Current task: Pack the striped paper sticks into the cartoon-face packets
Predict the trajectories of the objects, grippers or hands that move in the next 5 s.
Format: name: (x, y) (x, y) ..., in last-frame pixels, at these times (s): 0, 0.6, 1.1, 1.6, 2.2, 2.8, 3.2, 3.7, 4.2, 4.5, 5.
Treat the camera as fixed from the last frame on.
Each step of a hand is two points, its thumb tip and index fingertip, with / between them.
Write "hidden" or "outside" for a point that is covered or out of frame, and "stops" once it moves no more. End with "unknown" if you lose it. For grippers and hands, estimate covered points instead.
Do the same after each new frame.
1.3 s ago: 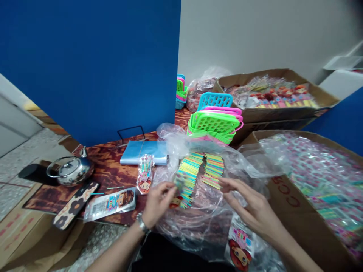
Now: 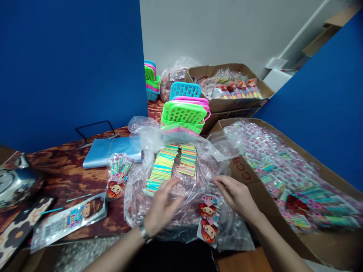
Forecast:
cartoon-face packet: (208, 202) (176, 213) (175, 219) (173, 218) (175, 222) (174, 220) (176, 220) (174, 209) (172, 202) (169, 192) (169, 192)
bunch of striped paper sticks: hidden hidden hidden (185, 170) (185, 170) (184, 170) (184, 169) (196, 165) (180, 176) (173, 183) (171, 189)
left hand: (178, 193)/(177, 178) (183, 203)/(177, 206) (182, 207)/(176, 210) (180, 205)/(174, 208) (180, 206)/(173, 210) (179, 207)/(173, 210) (180, 206)/(174, 210) (178, 197)/(173, 200) (175, 192)/(173, 195) (171, 193)/(172, 191) (171, 194)/(172, 192)
right hand: (216, 184)/(213, 184) (190, 173)/(184, 170) (187, 166)/(186, 167) (187, 162)/(186, 164) (188, 166)/(186, 165) (188, 165)/(185, 166) (186, 163)/(186, 167) (193, 162)/(188, 163) (180, 174)/(174, 172) (186, 180)/(181, 171) (180, 188)/(175, 184)

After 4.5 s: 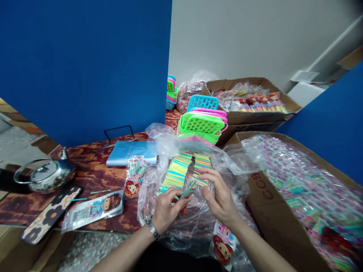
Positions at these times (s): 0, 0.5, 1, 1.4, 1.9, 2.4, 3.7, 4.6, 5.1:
cartoon-face packet: (185, 197) (186, 196) (183, 197) (135, 175) (139, 173) (135, 180) stops
cartoon-face packet: (225, 243) (225, 243) (225, 243) (225, 243) (225, 232) (215, 210) (192, 224) stops
bunch of striped paper sticks: (189, 189) (187, 194) (184, 196) hidden hidden hidden hidden hidden hidden
left hand: (186, 199)/(187, 198) (186, 200)/(187, 198) (184, 201)/(186, 200) (139, 176)/(137, 175) (143, 171)/(140, 163) (212, 206)/(210, 194) (195, 213)/(190, 216) stops
right hand: (203, 187)/(198, 178) (197, 195)/(192, 189) (195, 198)/(189, 191) (227, 208)/(223, 199) (233, 205)/(231, 201) (228, 191)/(223, 193) (202, 178)/(200, 177) (204, 173)/(203, 171) (205, 175)/(200, 171)

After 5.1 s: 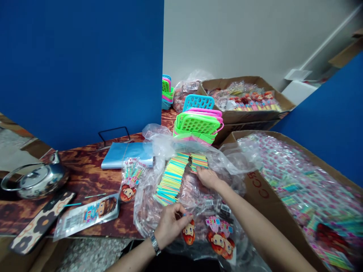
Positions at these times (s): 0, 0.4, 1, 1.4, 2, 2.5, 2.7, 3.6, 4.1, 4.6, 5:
cartoon-face packet: (189, 226) (190, 219) (190, 225) (190, 218) (189, 208) (184, 200) (184, 198) (176, 203) (132, 184) (134, 180) (138, 181)
cartoon-face packet: hidden hidden hidden hidden hidden hidden hidden (224, 233) (225, 232) (225, 216) (180, 207)
bunch of striped paper sticks: (196, 169) (199, 166) (197, 189) (202, 182) (207, 177) (182, 190) (184, 192) hidden hidden hidden hidden
left hand: (192, 216)/(187, 219) (190, 207)/(185, 212) (189, 211)/(189, 208) (187, 207)/(183, 209) (189, 201)/(184, 206) (186, 198)/(183, 201) (186, 200)/(186, 198) (176, 205)/(178, 208) (131, 180)/(132, 178) (128, 176)/(127, 176) (135, 181)/(135, 180)
right hand: (202, 176)/(197, 171) (198, 170)/(194, 170) (192, 191)/(188, 193) (197, 183)/(193, 187) (203, 174)/(191, 178) (197, 187)/(193, 170) (198, 189)/(193, 175) (229, 218)/(223, 206) (223, 203)/(218, 196) (214, 198)/(212, 199) (155, 181)/(148, 168)

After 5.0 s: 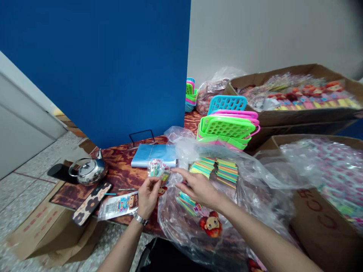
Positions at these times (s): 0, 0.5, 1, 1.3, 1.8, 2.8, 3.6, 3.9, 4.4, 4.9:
cartoon-face packet: (163, 181) (166, 189) (158, 180) (157, 181) stops
cartoon-face packet: (206, 215) (192, 207) (193, 209) (189, 197) (200, 212) (205, 227) (206, 228) (205, 228) (206, 230) (213, 229)
bunch of striped paper sticks: hidden hidden hidden hidden hidden (223, 176) (223, 177) (225, 177) (225, 180) (217, 196)
left hand: (159, 182)/(160, 180) (161, 184)/(162, 183) (156, 177)/(156, 178) (156, 175)/(150, 166) (202, 207)/(199, 212) (206, 218)/(199, 220) (207, 219)/(199, 220) (206, 218)/(199, 220) (206, 219)/(199, 221) (209, 218)/(206, 215)
right hand: (179, 184)/(173, 171) (171, 179)/(164, 165) (177, 174)/(174, 157) (192, 177)/(186, 163) (207, 193)/(206, 197) (231, 173)/(227, 172) (233, 175)/(228, 174) (232, 176)/(229, 173) (222, 176)/(223, 183) (213, 197)/(209, 199)

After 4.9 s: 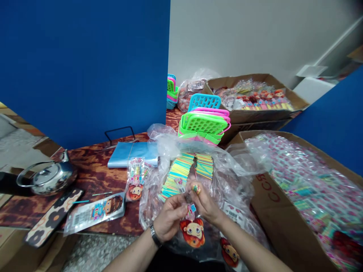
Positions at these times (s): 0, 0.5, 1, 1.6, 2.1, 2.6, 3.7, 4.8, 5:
cartoon-face packet: (192, 221) (187, 225) (183, 231) (170, 249) (184, 241) (184, 236) (189, 233) (192, 220) (194, 218)
bunch of striped paper sticks: (196, 188) (197, 172) (196, 171) (137, 160) (204, 168) (202, 167) (196, 197) (219, 181) (212, 184)
left hand: (189, 210)/(186, 208) (185, 213)/(178, 214) (184, 218)/(178, 217) (174, 250)/(171, 245) (190, 236)/(183, 233) (188, 228)/(181, 227) (184, 217)/(181, 215) (191, 210)/(184, 213) (192, 209)/(188, 212)
right hand: (192, 190)/(189, 192) (196, 173)/(199, 173) (192, 172)/(192, 176) (130, 165)/(134, 169) (205, 167)/(206, 165) (203, 167)/(201, 168) (190, 198)/(186, 198) (218, 179)/(204, 181) (209, 181)/(196, 184)

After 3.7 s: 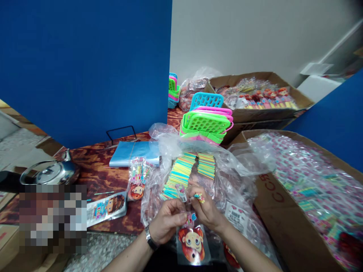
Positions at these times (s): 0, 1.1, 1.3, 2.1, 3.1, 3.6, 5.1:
cartoon-face packet: (192, 233) (195, 220) (197, 218) (185, 204) (141, 177) (141, 178) (134, 178)
bunch of striped paper sticks: (199, 197) (223, 181) (215, 184) (187, 199) hidden hidden hidden
left hand: (186, 217)/(183, 215) (193, 210)/(187, 213) (195, 209)/(190, 212) (185, 206)/(188, 202) (140, 176)/(137, 166) (143, 177)/(140, 165) unknown
right hand: (193, 198)/(188, 198) (221, 179)/(207, 180) (213, 181)/(199, 184) (198, 198)/(193, 193) (234, 205)/(230, 198) (209, 203)/(203, 198) (232, 202)/(225, 194)

